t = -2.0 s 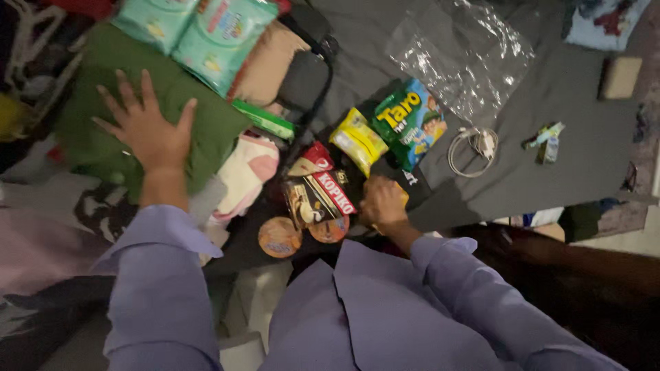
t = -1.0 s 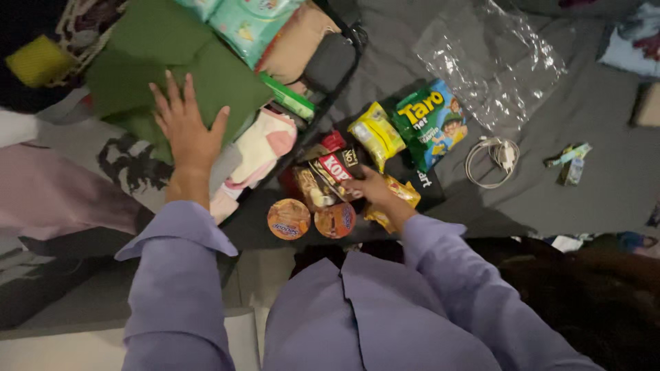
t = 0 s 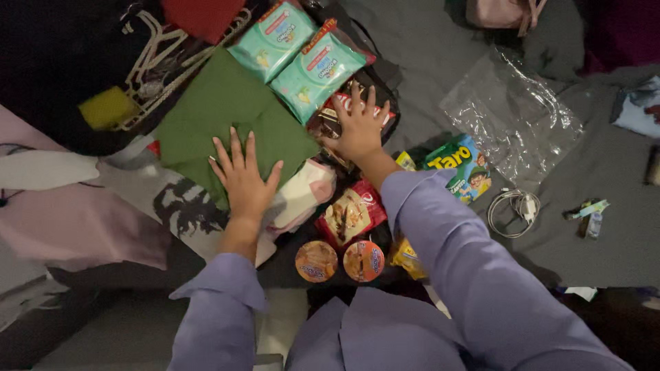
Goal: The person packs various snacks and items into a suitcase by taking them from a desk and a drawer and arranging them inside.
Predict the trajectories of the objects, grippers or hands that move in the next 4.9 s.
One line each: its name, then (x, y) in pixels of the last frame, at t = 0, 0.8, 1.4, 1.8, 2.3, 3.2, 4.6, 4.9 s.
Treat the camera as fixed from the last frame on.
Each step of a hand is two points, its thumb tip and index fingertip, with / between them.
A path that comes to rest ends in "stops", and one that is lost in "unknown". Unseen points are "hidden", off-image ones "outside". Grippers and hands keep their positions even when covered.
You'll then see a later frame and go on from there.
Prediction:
black Kopiko coffee bag: (351, 118) (351, 141) stops
red mini croissant bag: (351, 214) (351, 214) (351, 228) (344, 223) (345, 225) (396, 225) (296, 189) (296, 194)
orange-yellow Energen packet: (409, 258) (409, 258) (410, 258) (413, 256) (415, 257) (428, 266) stops
left hand: (280, 163)/(251, 134) (278, 176)/(248, 146) (336, 254)/(326, 241) (330, 243)/(325, 240) (330, 241)/(324, 239) (387, 238)/(374, 221) (316, 222)/(297, 189) (321, 222)/(298, 191)
right hand: (321, 139)/(337, 92) (347, 243)/(341, 224) (412, 257)/(440, 249) (421, 259)/(448, 255) (422, 263)/(444, 255) (420, 225)/(392, 227) (299, 210)/(301, 178) (298, 214)/(294, 185)

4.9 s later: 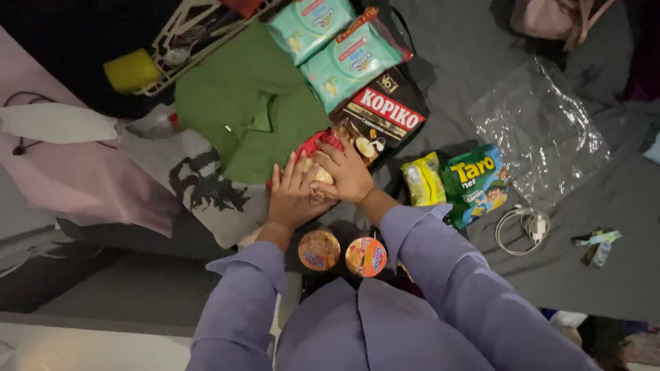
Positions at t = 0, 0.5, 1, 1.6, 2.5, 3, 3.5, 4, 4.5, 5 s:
red mini croissant bag: (315, 165) (332, 165) (371, 173) (369, 194) (392, 235) stops
left hand: (335, 198)/(317, 162) (329, 200)/(314, 170) (334, 202)/(315, 159) (325, 187)/(321, 151) (325, 233)/(315, 199) (344, 248)/(328, 218) (333, 261)/(309, 240) (337, 328)/(308, 323) (356, 317)/(333, 314) (356, 298)/(337, 290)
right hand: (313, 185)/(314, 154) (315, 182)/(311, 147) (321, 196)/(324, 159) (443, 278)/(449, 257) (485, 300)/(490, 290) (488, 294)/(490, 285) (491, 283)/(489, 272) (484, 254)/(480, 238) (466, 251)/(458, 234) (478, 244)/(474, 229)

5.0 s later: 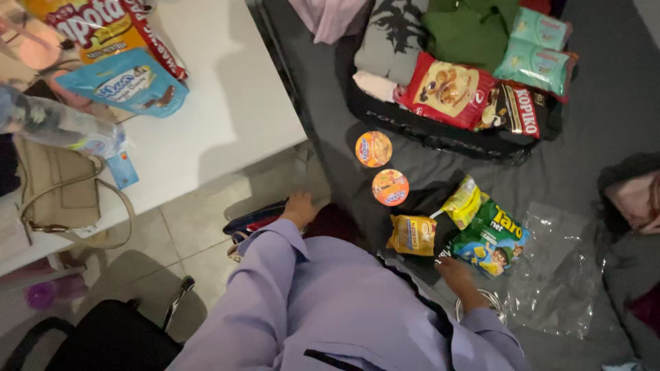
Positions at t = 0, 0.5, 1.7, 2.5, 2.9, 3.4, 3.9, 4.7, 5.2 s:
left hand: (318, 206)/(311, 190) (350, 172)/(349, 149) (537, 153)/(535, 118) (507, 171)/(510, 141) (509, 184)/(519, 170) (474, 210)/(516, 200) (498, 129)/(541, 129) (465, 105)/(463, 99) (471, 108)/(470, 101)
right hand: (431, 261)/(436, 255) (451, 188)/(458, 179) (541, 134)/(510, 107) (506, 182)/(493, 144) (501, 167)/(476, 181) (464, 200)/(466, 179) (503, 144)/(497, 122) (542, 118)/(551, 126) (528, 128)/(537, 138)

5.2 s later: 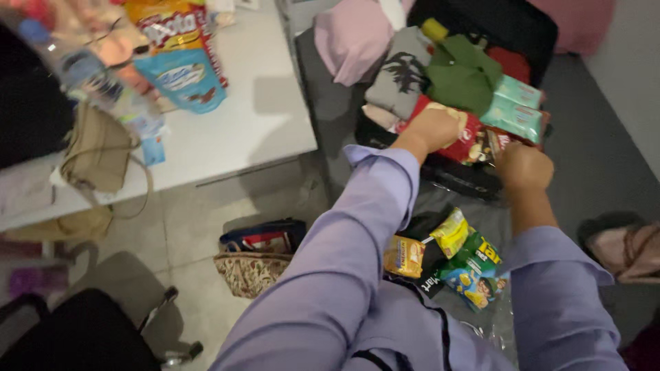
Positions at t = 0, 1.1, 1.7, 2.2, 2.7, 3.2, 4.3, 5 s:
left hand: (457, 129)/(456, 125) (445, 140)/(441, 143) (442, 137)/(436, 139) (454, 152)/(474, 100) (450, 142)/(454, 101) (446, 143)/(451, 107) (442, 147)/(445, 113) (389, 156)/(385, 140)
right hand: (503, 147)/(511, 157) (497, 161)/(494, 167) (488, 160)/(487, 166) (467, 172)/(511, 128) (468, 162)/(502, 136) (465, 161)/(496, 137) (460, 163)/(490, 139) (459, 196)/(466, 191)

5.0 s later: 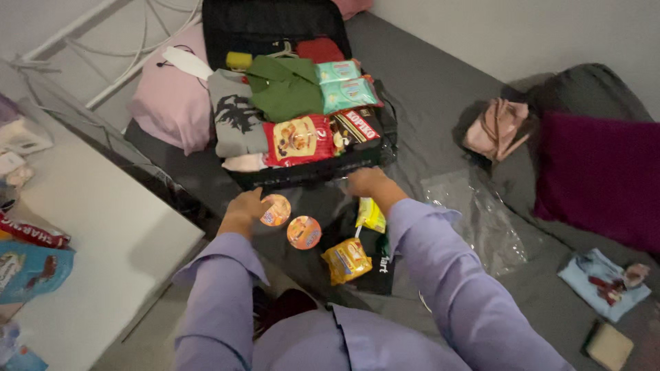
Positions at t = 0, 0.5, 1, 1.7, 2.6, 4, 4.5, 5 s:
black and red suitcase: (289, 88) (289, 88) (289, 88) (289, 88) (287, 50) (289, 40) stops
left hand: (270, 201)/(258, 187) (238, 131)/(225, 128) (254, 97)/(231, 81) (216, 63)/(204, 55) outside outside outside (198, 9)/outside
right hand: (347, 192)/(351, 182) (367, 127)/(374, 118) (347, 78)/(361, 61) (353, 62)/(363, 57) (342, 29)/(351, 20) outside (254, 30)/(256, 29) (285, 4)/(282, 8)

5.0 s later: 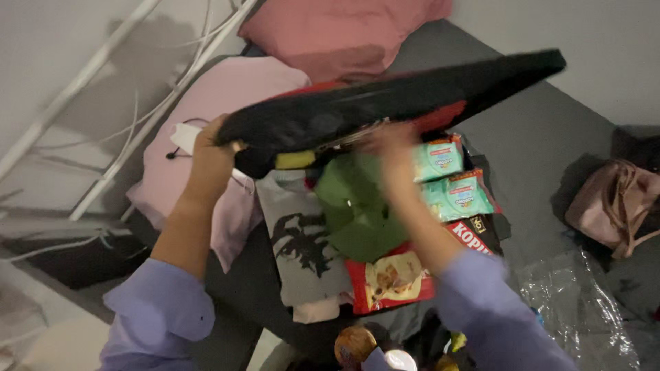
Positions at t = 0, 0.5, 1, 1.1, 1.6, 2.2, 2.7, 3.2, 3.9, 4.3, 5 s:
black and red suitcase: (366, 180) (385, 219) (348, 220) (339, 224) (320, 221) (310, 224) (311, 230) (316, 236) (318, 241) (319, 245) (329, 254)
left hand: (241, 145)/(242, 117) (267, 300)/(279, 292) (334, 307)/(337, 289) (379, 313)/(380, 283) (376, 317)/(401, 294) (373, 310)/(391, 293) (373, 311)/(394, 298) (381, 320)/(400, 304) (386, 320)/(402, 305) (396, 330)/(411, 307) (399, 331)/(408, 310)
right hand: (378, 144)/(369, 139) (475, 259)/(469, 251) (407, 295)/(401, 287) (403, 299)/(397, 291) (425, 286)/(420, 286) (443, 213)/(432, 220) (431, 179)/(426, 179) (435, 147)/(425, 132) (427, 150)/(417, 139) (414, 153)/(405, 152) (386, 148)/(377, 151)

